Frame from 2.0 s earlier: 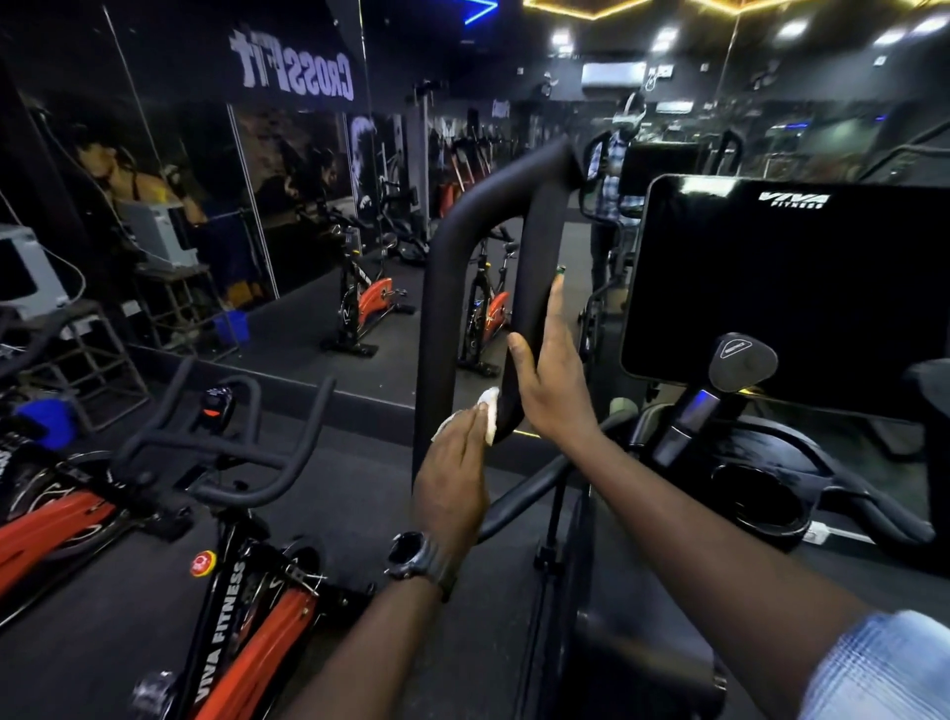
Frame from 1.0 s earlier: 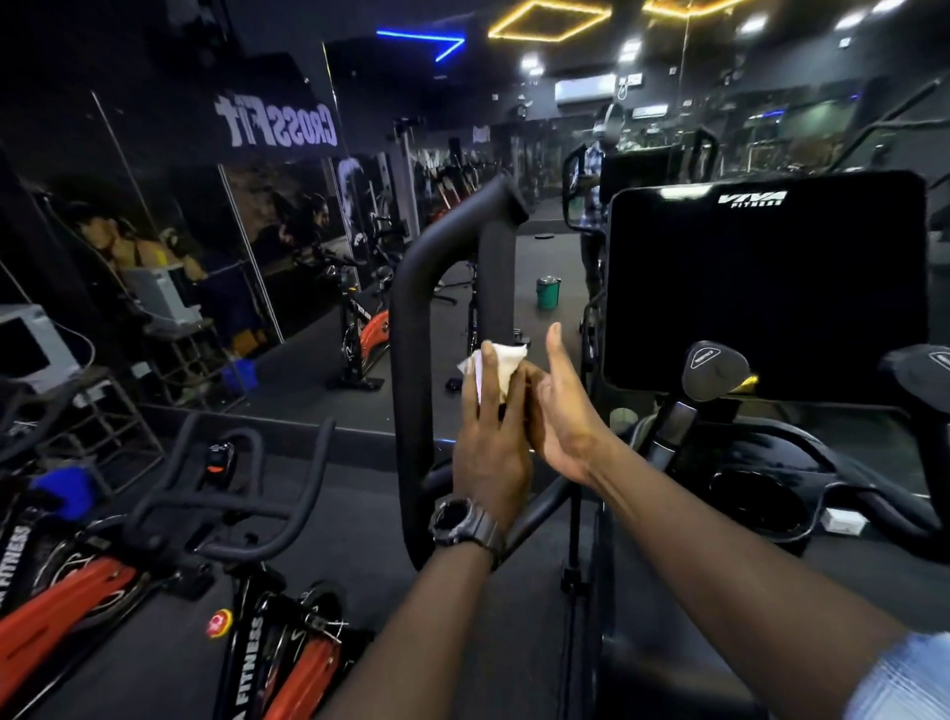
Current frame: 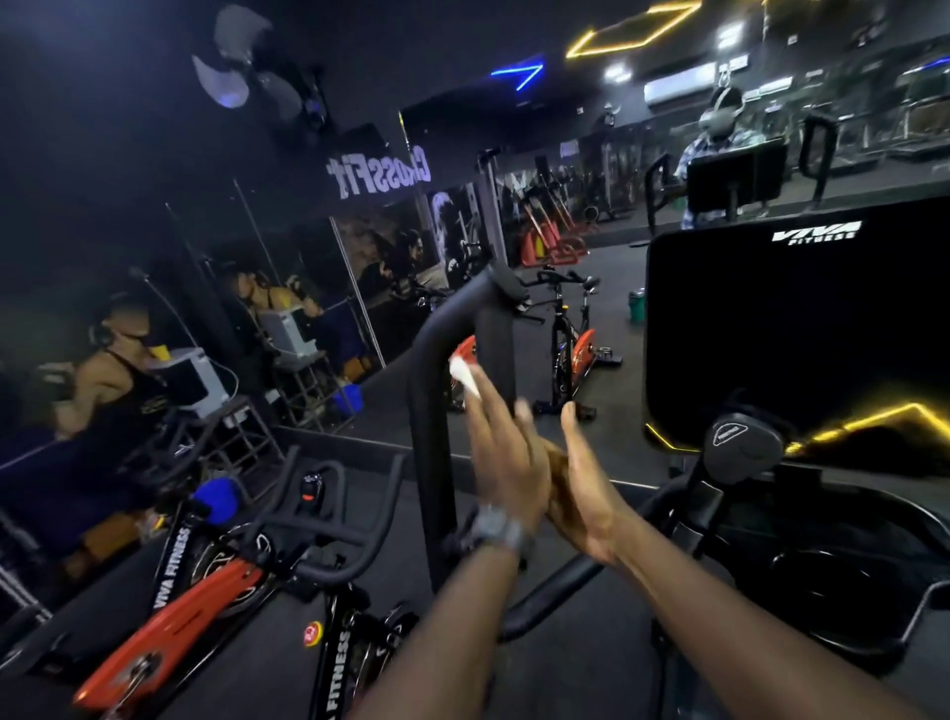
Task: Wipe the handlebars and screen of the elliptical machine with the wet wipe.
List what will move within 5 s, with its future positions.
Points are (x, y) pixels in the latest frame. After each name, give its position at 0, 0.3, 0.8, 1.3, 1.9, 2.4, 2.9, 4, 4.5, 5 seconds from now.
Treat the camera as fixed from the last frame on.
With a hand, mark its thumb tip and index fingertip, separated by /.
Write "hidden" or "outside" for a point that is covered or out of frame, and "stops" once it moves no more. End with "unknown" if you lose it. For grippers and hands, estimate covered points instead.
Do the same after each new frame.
white wet wipe: (463, 376) (521, 432) (473, 396) (462, 425) (469, 514) (422, 575) (441, 569) (493, 597) (509, 605) (548, 600)
left hand: (522, 398)/(475, 364) (504, 399)/(512, 413) (480, 392)/(507, 386) (455, 466)/(477, 421) (487, 540)/(479, 502) (464, 592)/(424, 555) (481, 601)/(454, 564) (504, 645)/(501, 627) (530, 672)/(513, 596) (566, 669)/(565, 611)
right hand: (564, 408)/(498, 437) (554, 405)/(490, 453) (556, 379)/(494, 429) (549, 391)/(492, 433) (525, 429)/(481, 461) (513, 462)/(488, 471) (505, 483)/(483, 492) (507, 600)/(493, 568) (613, 626)/(582, 551) (615, 619)/(588, 542)

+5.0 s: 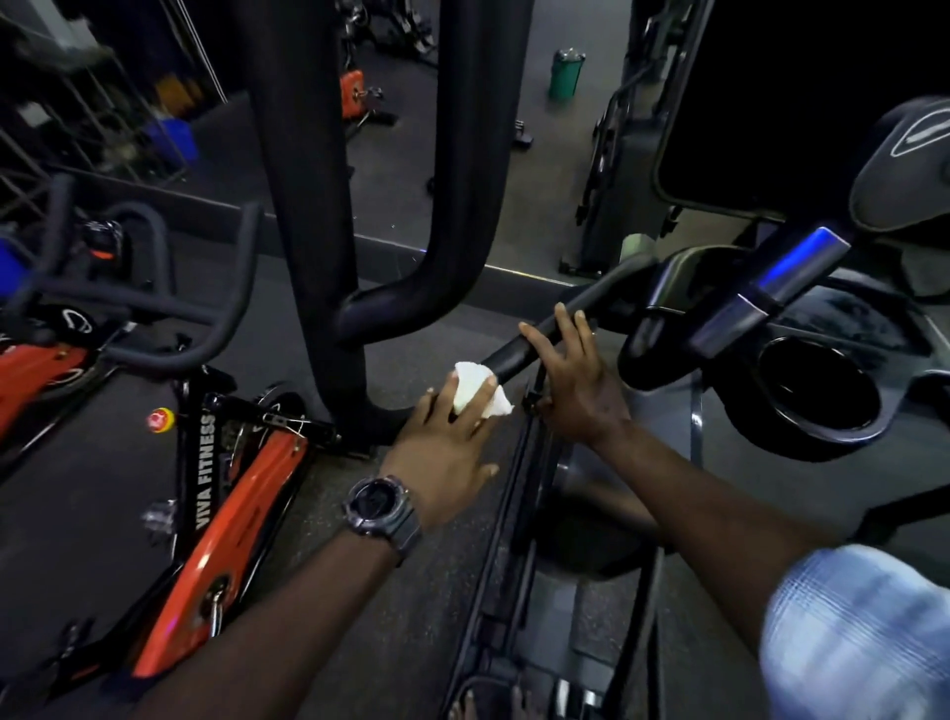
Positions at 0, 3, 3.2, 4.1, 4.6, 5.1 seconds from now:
white wet wipe: (477, 389) (473, 392) (436, 416) (342, 404) (301, 350) (266, 193)
left hand: (495, 460)/(497, 401) (485, 406)/(457, 396) (434, 420)/(420, 399) (353, 401)/(311, 364) (305, 330)/(344, 348) (276, 169)/(290, 161)
right hand: (545, 405)/(530, 324) (554, 375)/(549, 314) (524, 398)/(507, 354) (398, 447)/(374, 412) (387, 358)/(374, 322) (429, 150)/outside

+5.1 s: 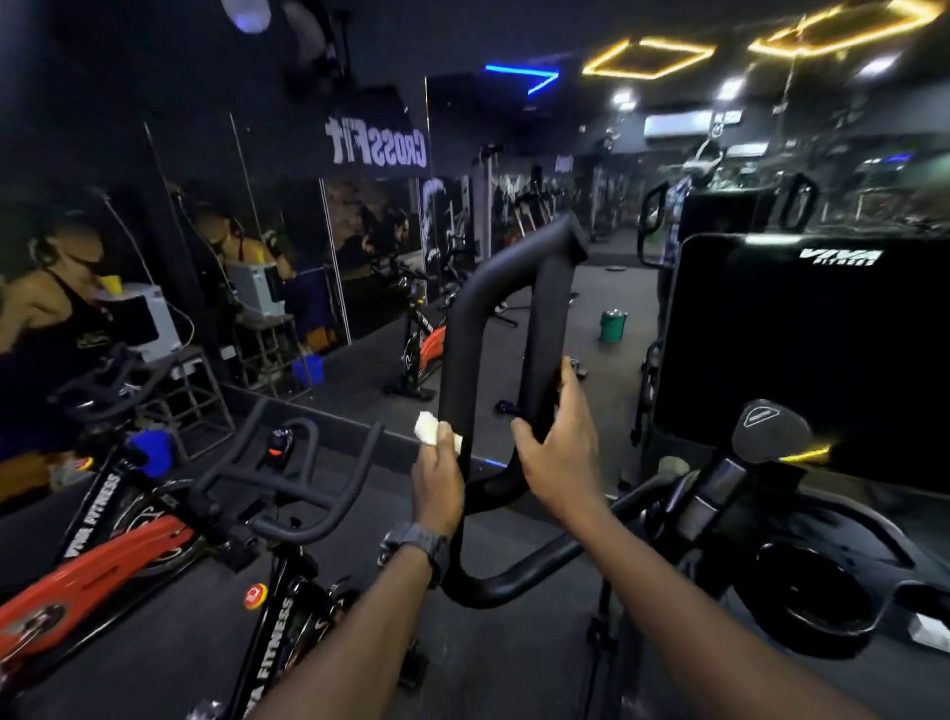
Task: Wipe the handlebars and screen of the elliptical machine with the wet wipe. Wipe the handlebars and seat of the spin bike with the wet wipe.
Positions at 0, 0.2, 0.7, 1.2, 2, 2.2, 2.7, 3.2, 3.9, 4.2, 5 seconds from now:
white wet wipe: (433, 432) (441, 340) (569, 217) (389, 273) (166, 508) (133, 518) (253, 521) (276, 537) (284, 534) (285, 540) (273, 531)
left hand: (444, 423)/(444, 417) (449, 332)/(447, 333) (576, 223)/(575, 228) (395, 282)/(396, 303) (166, 520)/(170, 499) (134, 526)/(137, 507) (252, 533)/(259, 518) (275, 539)/(277, 524) (281, 537)/(290, 524) (280, 532)/(283, 524) (267, 537)/(272, 524)
right hand: (516, 421)/(561, 360) (515, 376)/(572, 315) (538, 344)/(551, 291) (431, 262)/(429, 223) (271, 516)/(276, 490) (274, 529)/(282, 506) (289, 539)/(306, 530) (285, 539)/(300, 532) (276, 539)/(297, 534) (279, 537)/(300, 535) (292, 557)/(303, 534)

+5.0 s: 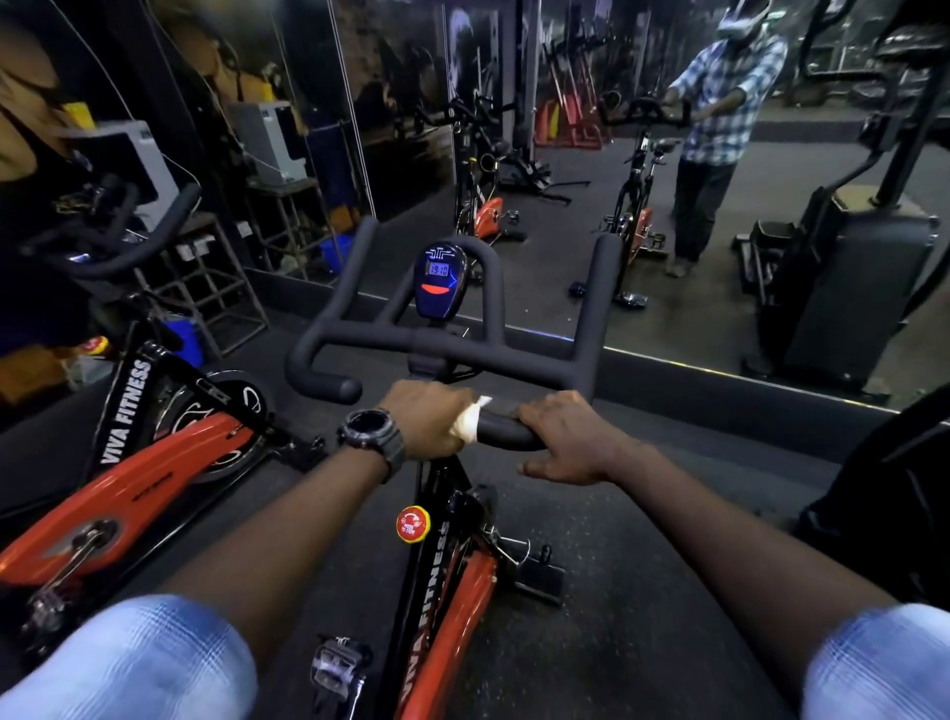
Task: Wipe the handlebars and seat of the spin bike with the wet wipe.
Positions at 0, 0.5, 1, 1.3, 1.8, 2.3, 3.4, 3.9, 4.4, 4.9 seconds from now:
white wet wipe: (471, 420) (474, 420) (529, 438) (541, 445) (550, 435) (580, 409) (535, 354) (559, 376) (589, 365) (572, 366)
left hand: (463, 430)/(465, 408) (460, 428)/(466, 411) (544, 453)/(516, 406) (542, 440)/(521, 416) (560, 448)/(520, 430) (581, 412)/(550, 424) (530, 344)/(532, 307) (554, 369)/(544, 363) (583, 361)/(560, 361) (560, 363)/(545, 368)
right hand: (517, 466)/(519, 425) (517, 466)/(520, 425) (557, 449)/(547, 416) (593, 421)/(584, 357) (594, 430)/(574, 357) (597, 414)/(573, 344) (596, 409)/(579, 340) (601, 399)/(597, 368) (586, 389)/(594, 366) (582, 387)/(596, 366)

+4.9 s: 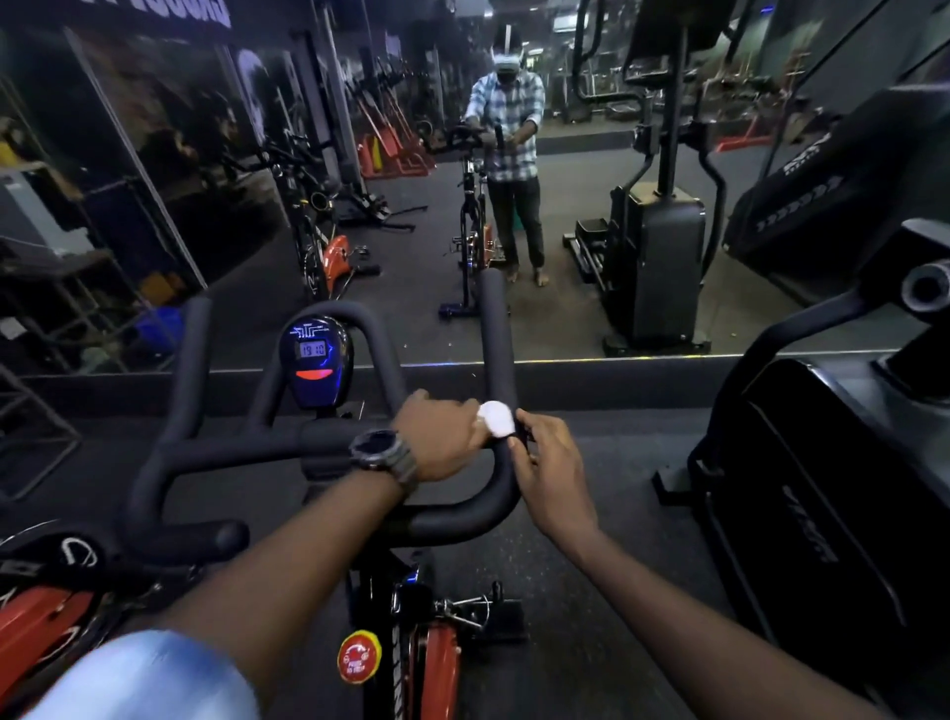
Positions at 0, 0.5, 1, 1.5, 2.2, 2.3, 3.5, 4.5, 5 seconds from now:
white wet wipe: (496, 419) (453, 443) (473, 496) (505, 473) (471, 444) (487, 443) (490, 436) (414, 425) (400, 463)
left hand: (483, 420)/(466, 428) (425, 457)/(459, 437) (456, 496)/(463, 474) (493, 474)/(484, 467) (452, 422)/(465, 409) (473, 416)/(486, 406) (492, 457)/(477, 433) (366, 448)/(416, 409) (389, 446)/(425, 400)
right hand: (514, 440)/(519, 412) (512, 441)/(521, 414) (513, 439)/(520, 414) (515, 441)/(522, 414) (514, 444)/(519, 419) (514, 444)/(519, 419) (512, 440)/(518, 412) (470, 409)/(471, 381) (473, 418)/(469, 387)

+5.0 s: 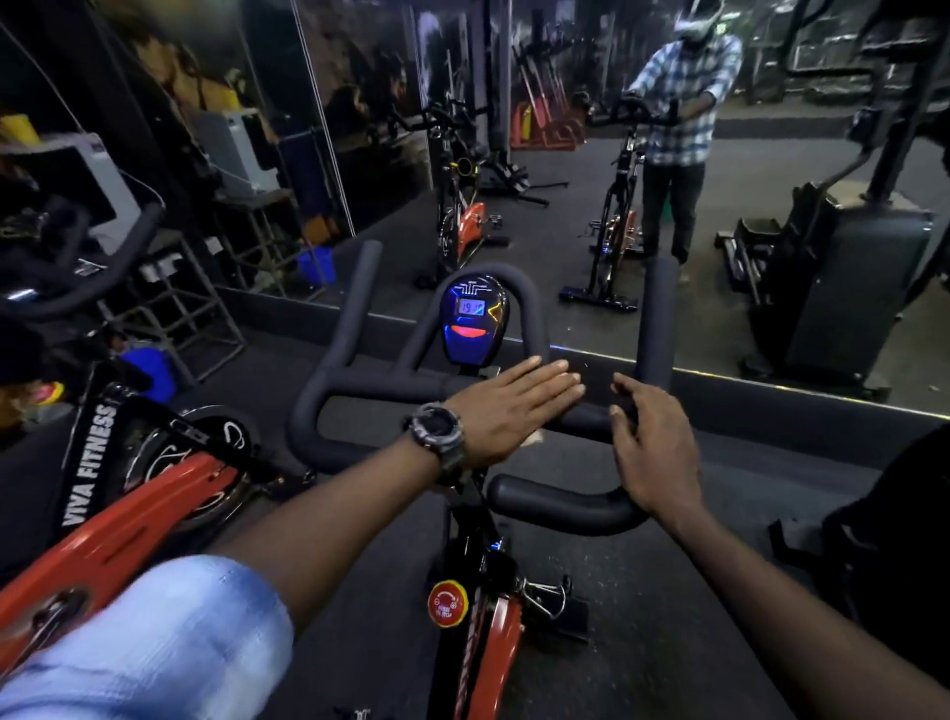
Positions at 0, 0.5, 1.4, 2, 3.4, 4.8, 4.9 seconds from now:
white wet wipe: (531, 438) (442, 398) (453, 444) (393, 353) (510, 381) (442, 279) (442, 276)
left hand: (525, 418)/(569, 382) (445, 420)/(423, 361) (457, 487)/(449, 425) (419, 366)/(377, 351) (509, 414)/(520, 375) (453, 282)/(451, 255) (454, 280)/(450, 247)
right hand: (617, 412)/(618, 379) (612, 415)/(613, 386) (612, 414)/(610, 397) (611, 412)/(608, 396) (611, 413)/(606, 396) (518, 369)/(538, 353) (514, 354)/(527, 333)

